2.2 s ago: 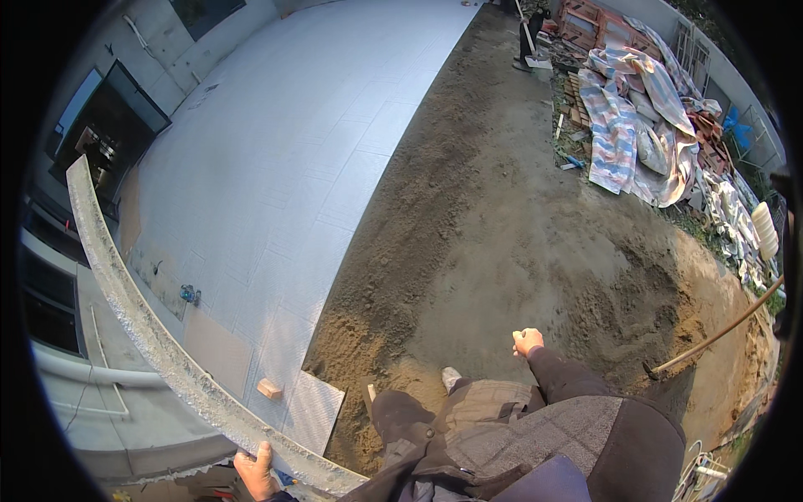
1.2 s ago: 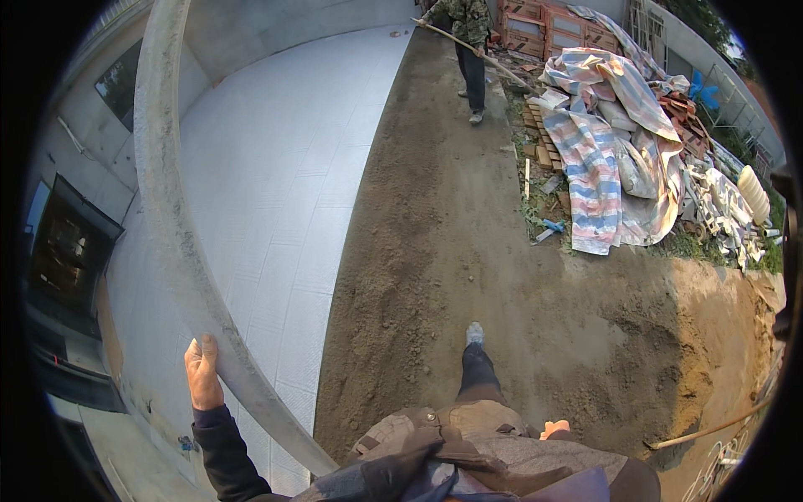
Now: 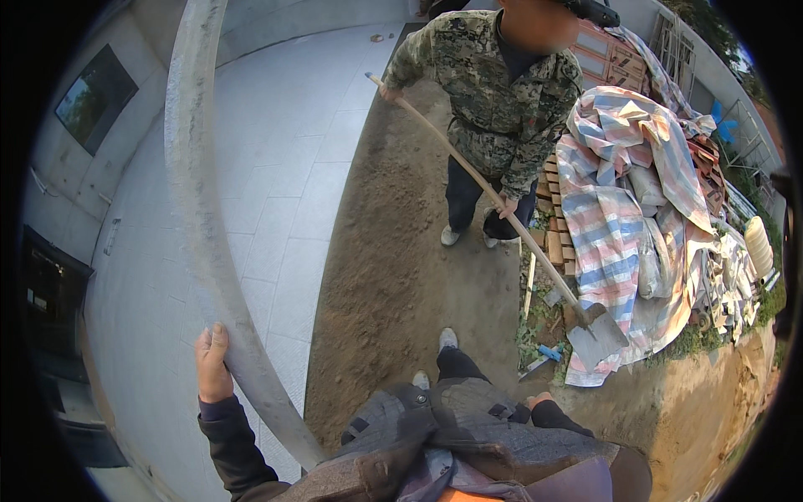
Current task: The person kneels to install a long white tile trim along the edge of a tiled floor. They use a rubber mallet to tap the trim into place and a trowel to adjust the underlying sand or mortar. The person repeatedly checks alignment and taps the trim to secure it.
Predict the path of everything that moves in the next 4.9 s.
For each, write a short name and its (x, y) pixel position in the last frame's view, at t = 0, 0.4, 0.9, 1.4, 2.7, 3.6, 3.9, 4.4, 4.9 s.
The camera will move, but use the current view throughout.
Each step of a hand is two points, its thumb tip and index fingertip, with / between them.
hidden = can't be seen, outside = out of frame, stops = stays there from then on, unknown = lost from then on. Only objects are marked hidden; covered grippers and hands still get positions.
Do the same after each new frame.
long cement-stained metal straightedge: (203, 245) (234, 155) (305, 96) (384, 55) (505, 45) (543, 33) (551, 41) (574, 29) (587, 30)
left hand: (218, 325)/(233, 334) (238, 209)/(252, 225) (308, 87)/(315, 104) (371, 55)/(365, 58) (424, 55)/(416, 42) (470, 30)/(466, 23) (479, 34)/(474, 26) (541, 25)/(538, 20) (565, 23)/(562, 18)
right hand: (531, 398)/(538, 403) (396, 285)/(390, 291) (314, 217)/(314, 229) (382, 94)/(377, 102) (493, 18)/(492, 21) (521, 12)/(519, 17) (532, 25)/(531, 29) (577, 19)/(576, 24) (586, 91)/(582, 92)

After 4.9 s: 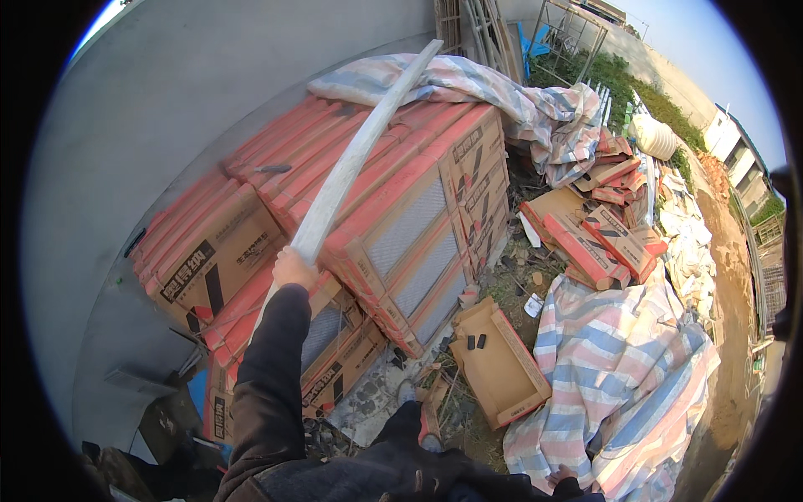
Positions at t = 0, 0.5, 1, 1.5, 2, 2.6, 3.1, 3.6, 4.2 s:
long cement-stained metal straightedge: (351, 161) (361, 163) (359, 161) (358, 159) (363, 184) (360, 143) (363, 157) stops
left hand: (313, 266)/(291, 255) (369, 205)/(348, 182) (367, 473)/(355, 477) (296, 279)/(302, 280) (314, 333)/(311, 330) (298, 238)/(301, 241) (356, 395)/(363, 398) (507, 491)/(508, 496) (496, 472)/(501, 471)
right hand: (560, 463)/(552, 468) (531, 398)/(527, 406) (484, 322)/(489, 328) (389, 264)/(389, 272) (352, 211)/(346, 217) (448, 266)/(448, 272) (542, 381)/(543, 373) (386, 228)/(387, 216) (382, 359)/(380, 353)

